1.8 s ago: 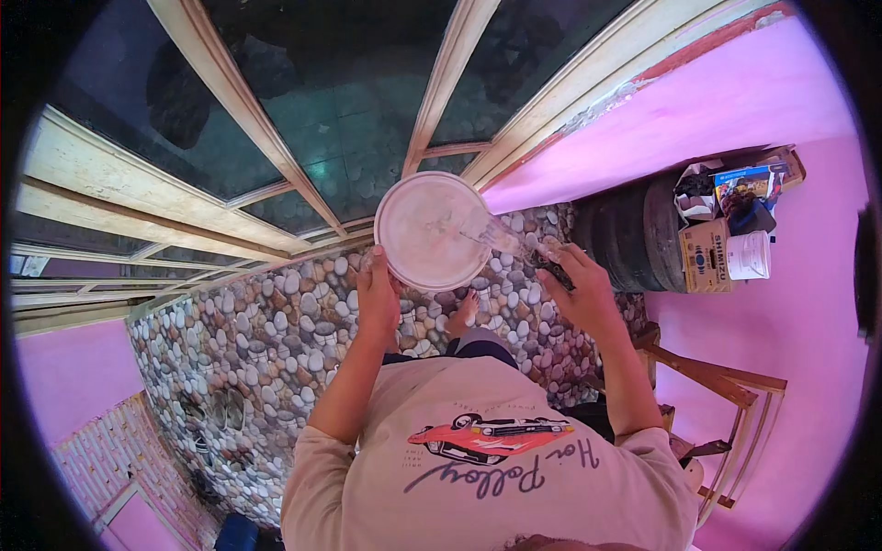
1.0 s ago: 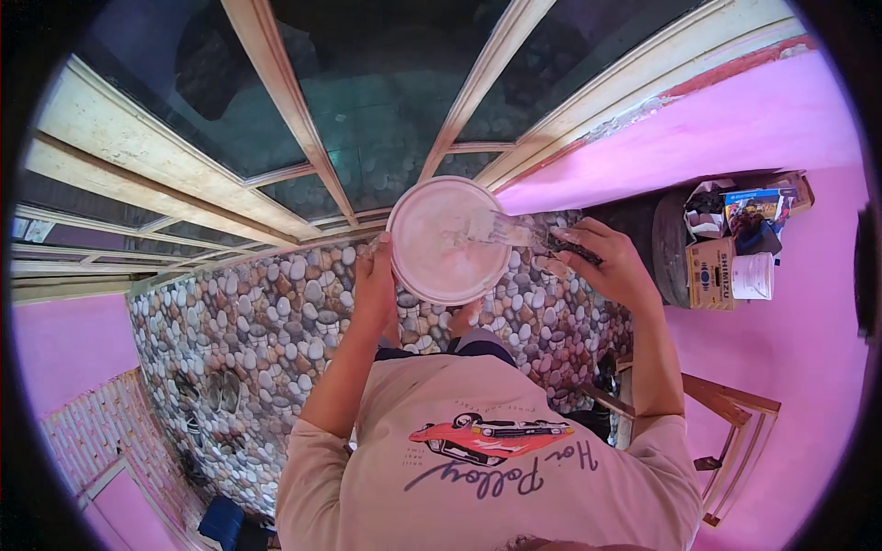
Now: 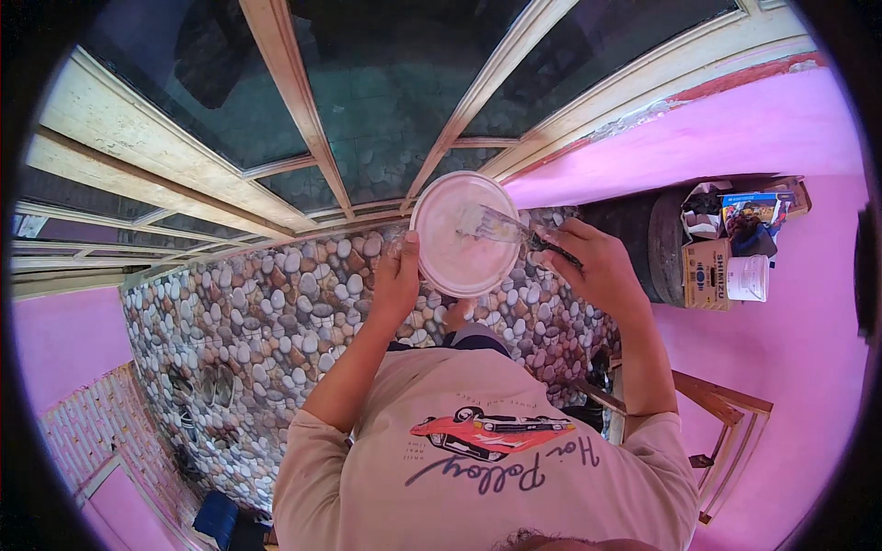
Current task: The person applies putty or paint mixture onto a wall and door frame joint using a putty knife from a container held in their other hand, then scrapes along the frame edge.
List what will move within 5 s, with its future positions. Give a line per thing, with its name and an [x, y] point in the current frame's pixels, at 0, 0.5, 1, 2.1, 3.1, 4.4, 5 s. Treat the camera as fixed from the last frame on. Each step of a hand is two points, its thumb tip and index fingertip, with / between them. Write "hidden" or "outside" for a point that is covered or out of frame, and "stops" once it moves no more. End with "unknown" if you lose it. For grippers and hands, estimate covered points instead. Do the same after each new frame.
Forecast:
round pale pink plastic lid: [464, 234] [461, 244] [467, 248] [451, 242] [442, 247] stops
metal putty knife with dark handle: [522, 236] [519, 229] [500, 241] [602, 189] [598, 189] [604, 181] [602, 183]
left hand: [412, 236]/[423, 256] [407, 231]/[422, 241] [415, 231]/[430, 240] [395, 233]/[406, 237] [387, 240]/[400, 241] [393, 237]/[406, 239] [394, 237]/[405, 239]
right hand: [554, 257]/[552, 237] [552, 242]/[546, 221] [534, 252]/[525, 232] [615, 208]/[606, 210] [608, 207]/[596, 218] [612, 204]/[601, 213] [610, 201]/[603, 202]

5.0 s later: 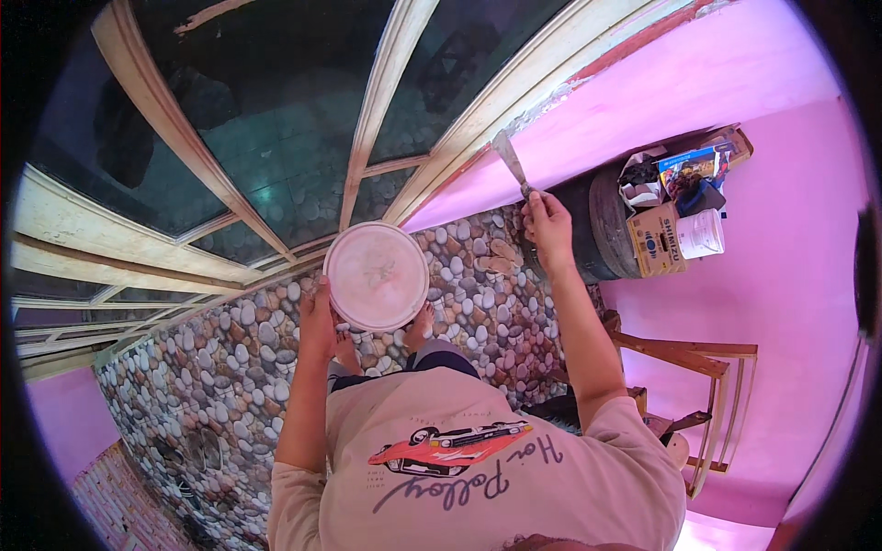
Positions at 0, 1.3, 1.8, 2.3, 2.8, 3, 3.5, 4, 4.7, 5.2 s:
round pale pink plastic lid: [376, 277] [380, 278] [382, 274] [375, 277] [380, 278] [381, 278] [378, 281] [381, 274] [393, 264] [390, 264]
metal putty knife with dark handle: [521, 179] [561, 157] [546, 167] [528, 177] [535, 172] [512, 190] [509, 186] [507, 187] [448, 275] [444, 274]
right hand: [533, 195]/[526, 197] [571, 180]/[559, 181] [563, 190]/[551, 199] [541, 195]/[533, 199] [551, 195]/[543, 192] [525, 205]/[519, 204] [519, 205]/[513, 204] [512, 210]/[509, 209] [482, 297]/[480, 278] [475, 295]/[472, 276]

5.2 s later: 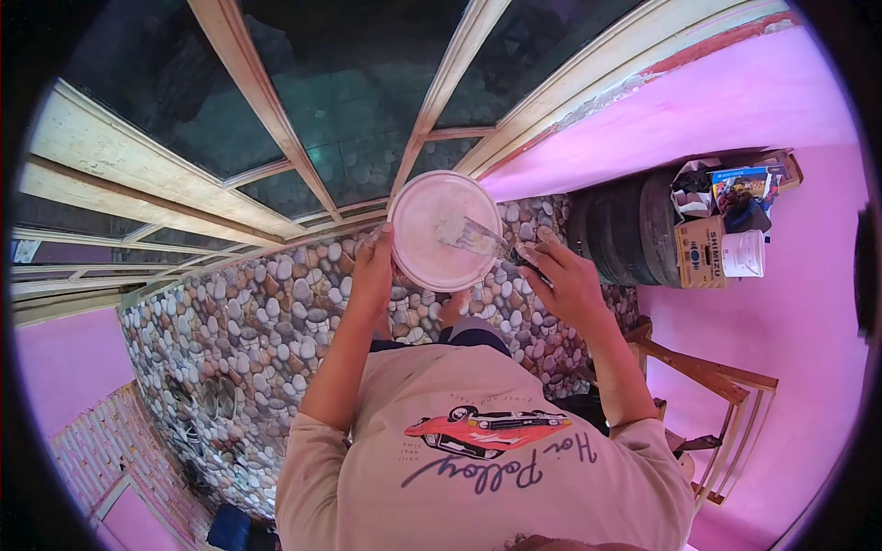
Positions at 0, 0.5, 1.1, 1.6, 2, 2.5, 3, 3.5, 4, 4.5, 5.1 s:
metal putty knife with dark handle: [499, 247] [500, 247] [511, 247] [567, 184] [570, 172] [566, 173] [563, 178] [575, 167] [584, 163] [604, 154] [617, 151]
right hand: [527, 272]/[527, 252] [526, 271]/[527, 251] [531, 267]/[531, 246] [582, 210]/[573, 207] [580, 189]/[573, 194] [578, 190]/[570, 198] [574, 193]/[565, 202] [585, 190]/[576, 194] [594, 182]/[587, 188] [616, 178]/[605, 188] [631, 175]/[617, 187]

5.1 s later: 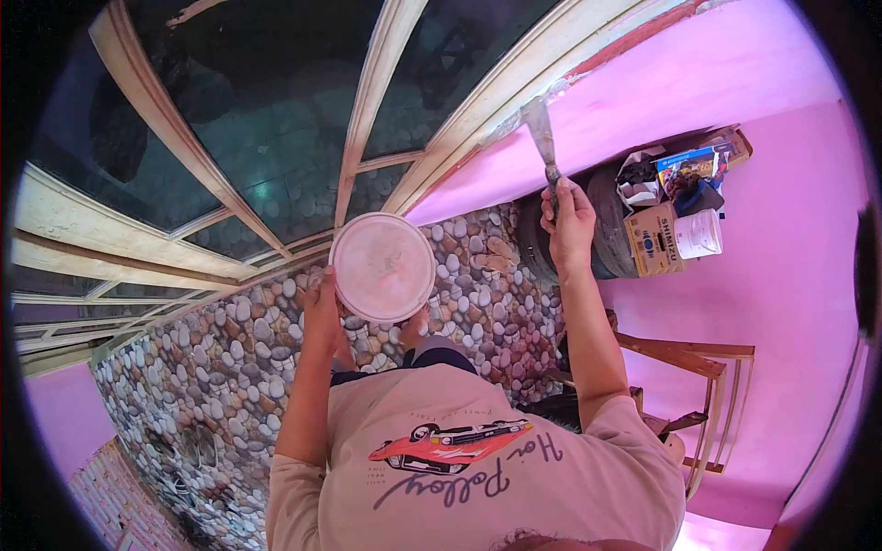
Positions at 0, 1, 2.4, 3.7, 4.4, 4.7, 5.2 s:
metal putty knife with dark handle: [549, 158] [556, 158] [517, 176] [541, 166] [559, 154] [520, 174] [553, 161]
right hand: [565, 181]/[552, 194] [570, 181]/[560, 188] [528, 196]/[520, 202] [558, 184]/[549, 190] [576, 175]/[564, 184] [535, 191]/[526, 197] [570, 180]/[561, 180]

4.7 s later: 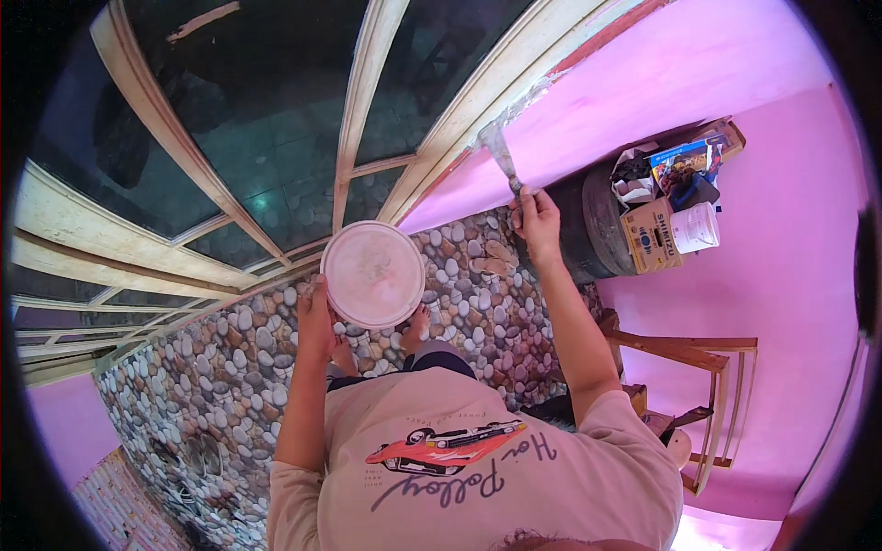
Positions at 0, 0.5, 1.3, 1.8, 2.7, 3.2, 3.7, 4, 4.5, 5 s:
metal putty knife with dark handle: [510, 174] [542, 159] [560, 151] [548, 153] [542, 158] [584, 137] [587, 140] [590, 130] [587, 132] [599, 125]
right hand: [526, 190]/[518, 196] [559, 177]/[550, 177] [582, 170]/[574, 173] [571, 170]/[574, 164] [562, 176]/[566, 168] [607, 163]/[608, 154] [608, 161]/[595, 163] [609, 149]/[596, 148] [604, 151]/[593, 147] [609, 153]/[601, 142]

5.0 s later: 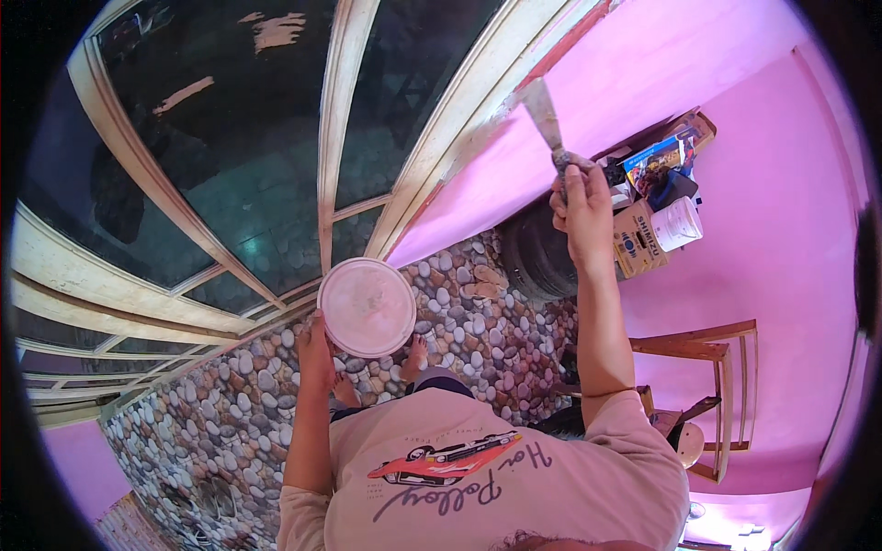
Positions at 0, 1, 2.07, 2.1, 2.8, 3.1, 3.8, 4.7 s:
round pale pink plastic lid: [367, 307] [360, 311] [346, 330] [350, 333] [355, 401] [353, 412] [346, 429] [308, 469]
metal putty knife with dark handle: [555, 145] [516, 176] [461, 263] [465, 266] [457, 322] [449, 316] [455, 335] [428, 409]
left hand: [317, 314]/[329, 314] [308, 316]/[324, 315] [300, 348]/[311, 336] [305, 354]/[316, 340] [325, 440]/[337, 429] [327, 452]/[338, 440] [326, 470]/[331, 456] [287, 502]/[288, 484]
right hand: [567, 170]/[560, 161] [528, 197]/[521, 191] [474, 293]/[469, 291] [476, 294]/[471, 292] [469, 339]/[468, 335] [459, 335]/[461, 324] [465, 355]/[466, 345] [438, 429]/[443, 412]

